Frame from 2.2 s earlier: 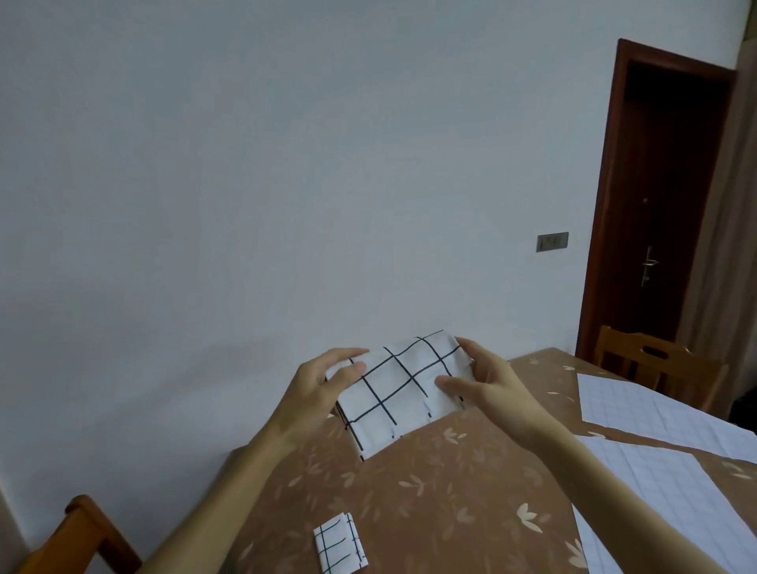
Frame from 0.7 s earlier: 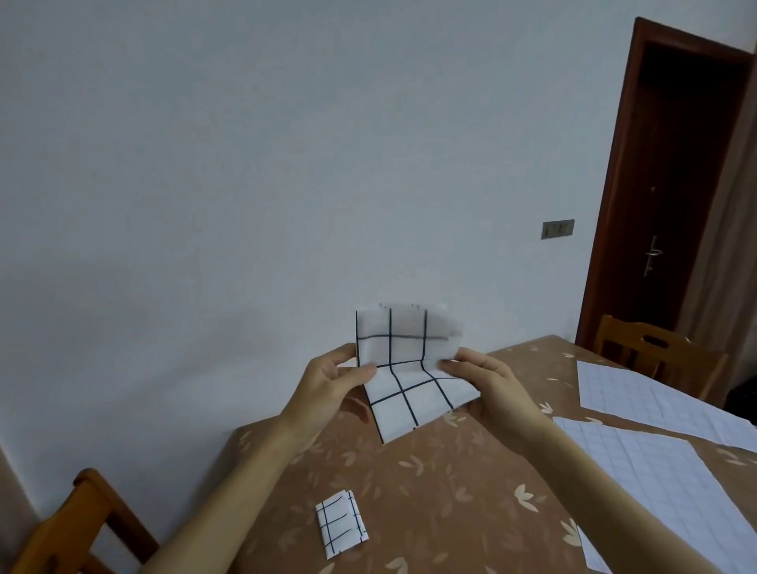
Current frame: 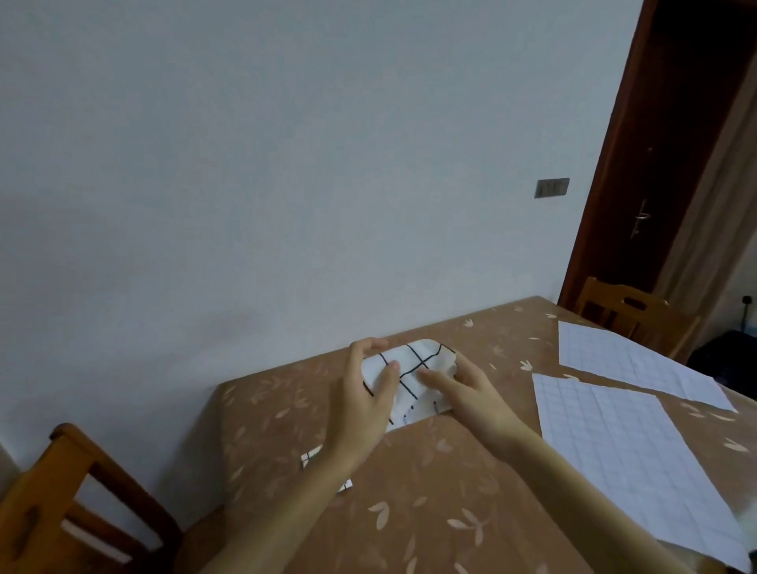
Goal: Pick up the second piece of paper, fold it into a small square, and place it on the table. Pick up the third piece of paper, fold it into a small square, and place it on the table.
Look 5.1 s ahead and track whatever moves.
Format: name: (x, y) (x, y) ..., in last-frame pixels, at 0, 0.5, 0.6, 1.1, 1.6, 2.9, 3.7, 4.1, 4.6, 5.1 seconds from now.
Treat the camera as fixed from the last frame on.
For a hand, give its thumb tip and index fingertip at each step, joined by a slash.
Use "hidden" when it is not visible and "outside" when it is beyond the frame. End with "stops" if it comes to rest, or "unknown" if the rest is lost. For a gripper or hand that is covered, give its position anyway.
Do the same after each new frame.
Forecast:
white grid-patterned cloth: (413, 381) (446, 470) (452, 497) outside (489, 551) (497, 549) stops
white grid-patterned cloth: (627, 456) (627, 456) (627, 456) (627, 456) (627, 456) (627, 456) (621, 450) (629, 448) (671, 427) (681, 388)
left hand: (395, 362)/(388, 346) (427, 478)/(419, 461) (434, 503)/(430, 492) (453, 552)/(471, 554) (459, 552)/(455, 514) (738, 573)/(721, 552) (722, 544)/(706, 527) (741, 512)/outside (747, 438)/(719, 428) outside/(740, 315)
right hand: (422, 368)/(416, 353) (465, 459)/(459, 452) (473, 487)/(465, 486) outside/(490, 559) outside/(517, 569) outside outside/(756, 539) (756, 518)/(739, 512) outside outside

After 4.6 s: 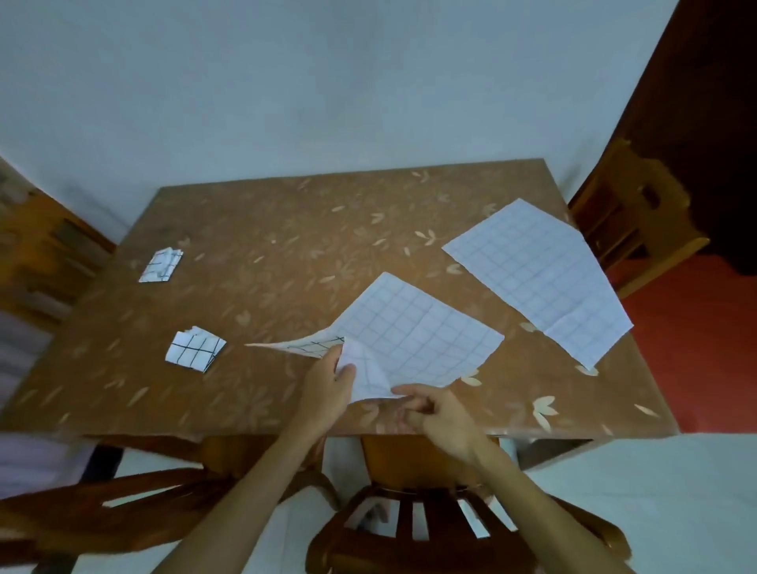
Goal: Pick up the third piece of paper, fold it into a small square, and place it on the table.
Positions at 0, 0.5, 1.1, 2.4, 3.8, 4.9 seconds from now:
white grid-patterned cloth: (396, 335) (386, 297) (410, 241) (286, 230) (344, 234) (321, 222)
left hand: (353, 363)/(356, 345) (378, 238)/(368, 219) (323, 207)/(329, 201) (148, 107)/(149, 90) (114, 163)/(145, 165) (52, 124)/(40, 110)
right hand: (408, 418)/(393, 397) (397, 292)/(393, 324) (316, 216)/(323, 274) (270, 286)/(275, 273) (448, 188)/(420, 197) (444, 131)/(433, 130)

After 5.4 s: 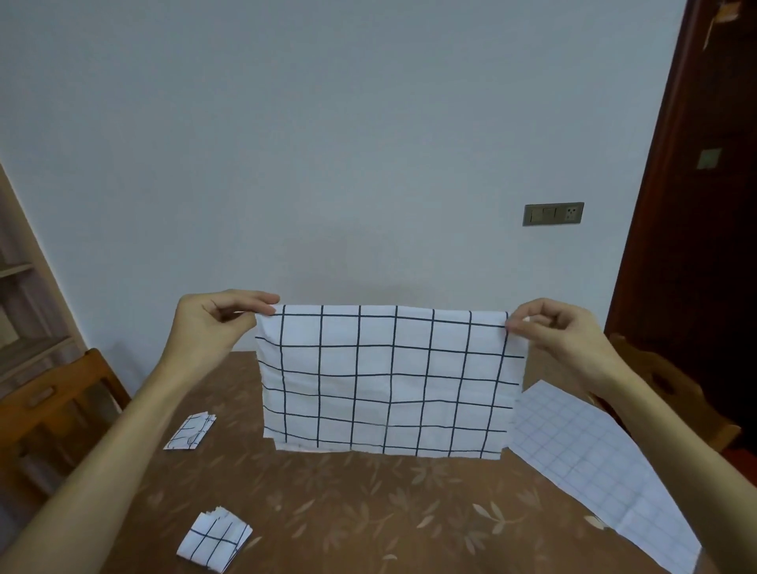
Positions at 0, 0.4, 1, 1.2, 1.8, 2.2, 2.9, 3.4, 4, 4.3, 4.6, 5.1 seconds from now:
white grid-patterned cloth: (390, 381) (453, 429) (397, 412) (376, 403) (392, 390) (398, 387) (412, 428) (419, 431) (396, 405) (375, 362) (376, 357) (394, 355)
left hand: (257, 316)/(272, 313) (386, 381)/(382, 339) (375, 346)/(377, 343) (348, 328)/(353, 319) (353, 379)/(348, 363) (342, 393)/(346, 376) (325, 375)/(339, 366) (323, 369)/(340, 369) (392, 380)/(397, 370) (350, 349)/(352, 343) (343, 343)/(343, 333) (352, 341)/(347, 338)
right hand: (511, 324)/(512, 326) (433, 348)/(415, 321) (448, 340)/(473, 288) (450, 374)/(453, 345) (436, 382)/(426, 376) (452, 373)/(441, 370) (479, 381)/(467, 377) (479, 345)/(460, 364) (403, 350)/(403, 297) (431, 341)/(455, 304) (423, 359)/(414, 354) (428, 337)/(422, 335)

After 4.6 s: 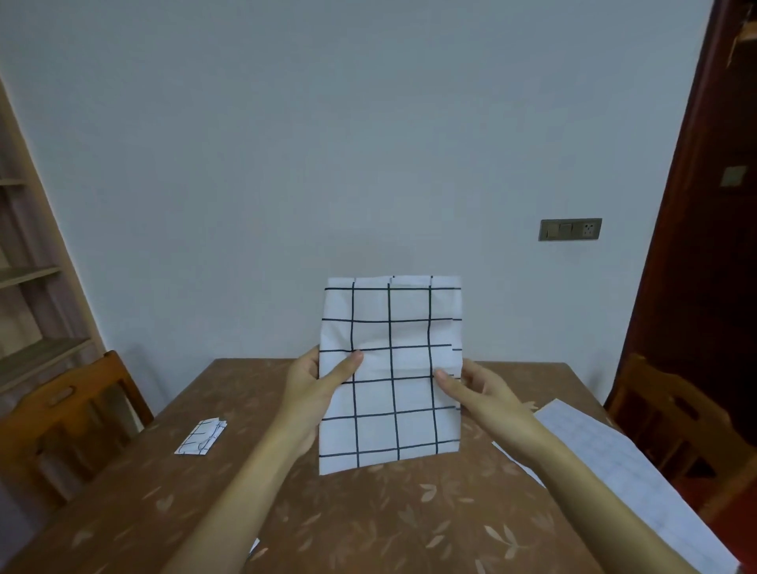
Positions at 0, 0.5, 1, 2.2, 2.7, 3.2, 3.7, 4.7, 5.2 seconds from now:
white grid-patterned cloth: (390, 370) (409, 369) (416, 360) (436, 428) (433, 474) (444, 518) (444, 564) outside outside
left hand: (358, 355)/(358, 345) (367, 353)/(362, 349) (350, 354)/(358, 349) (415, 420)/(415, 417) (411, 467)/(414, 457) (406, 527)/(414, 502) (413, 545)/(412, 537) outside outside
right hand: (438, 374)/(429, 368) (444, 352)/(438, 349) (471, 349)/(463, 341) (454, 395)/(465, 343) (461, 480)/(449, 470) (478, 530)/(456, 503) (487, 508)/(460, 529) outside outside

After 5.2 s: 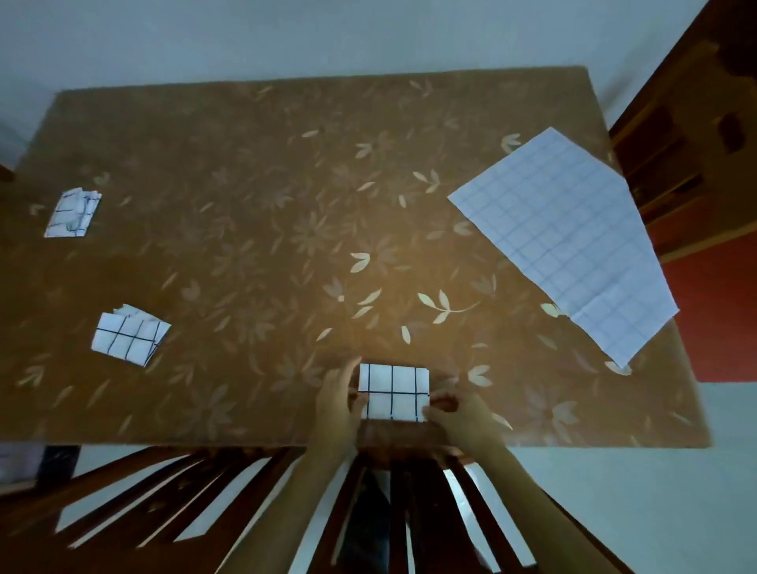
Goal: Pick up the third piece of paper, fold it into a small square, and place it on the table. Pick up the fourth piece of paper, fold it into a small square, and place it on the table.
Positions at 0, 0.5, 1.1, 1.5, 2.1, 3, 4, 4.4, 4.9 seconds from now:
white grid-patterned cloth: (570, 237) (570, 237) (570, 237) (570, 237) (570, 237) (570, 237) (570, 237) (559, 233) (609, 193)
left hand: (368, 394)/(358, 358) (380, 422)/(382, 386) (377, 463)/(380, 429) outside/(478, 526) outside outside (654, 291)/(618, 300) (638, 318)/(602, 342) (669, 234)/(666, 225)
right hand: (424, 410)/(425, 403) (422, 447)/(404, 398) (441, 465)/(432, 419) outside/(579, 544) outside outside (729, 212)/(691, 210) (700, 233)/(666, 237) (673, 209)/(634, 189)

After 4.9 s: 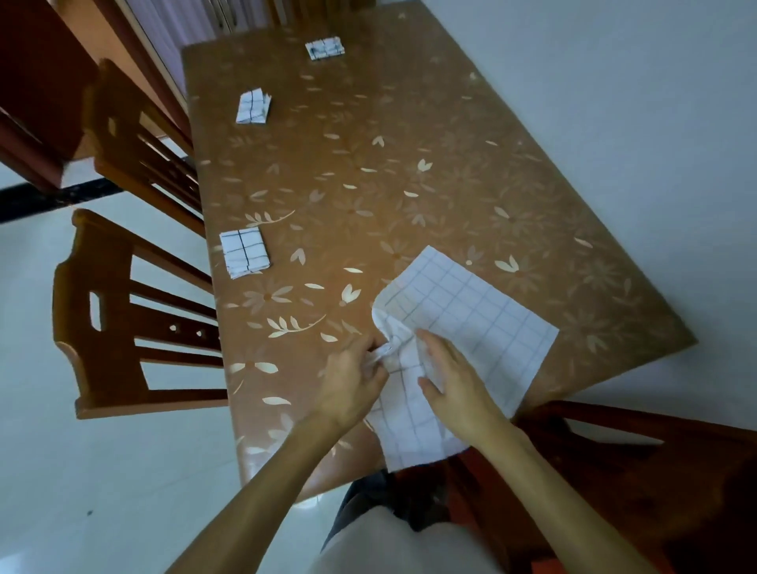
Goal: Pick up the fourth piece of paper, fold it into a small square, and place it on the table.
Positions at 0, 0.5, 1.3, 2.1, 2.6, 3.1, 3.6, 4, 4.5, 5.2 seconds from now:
white grid-patterned cloth: (455, 349) (352, 320) (397, 157) (391, 212) (397, 189) (386, 188) (390, 178) (411, 163) (392, 174) (421, 150)
left hand: (380, 366)/(385, 358) (312, 215)/(364, 213) (322, 269)/(313, 224) (229, 123)/(232, 97) (204, 98)/(198, 65) (190, 92)/(190, 53) (133, 23)/outside outside (146, 11)/outside outside
right hand: (420, 377)/(419, 327) (375, 258)/(367, 194) (452, 56)/(460, 46) (550, 181)/(557, 168) (601, 123)/(621, 113) (612, 120)/(612, 92) (628, 117)/(632, 65) (696, 43)/(700, 29) (607, 128)/(645, 110) (680, 42)/outside

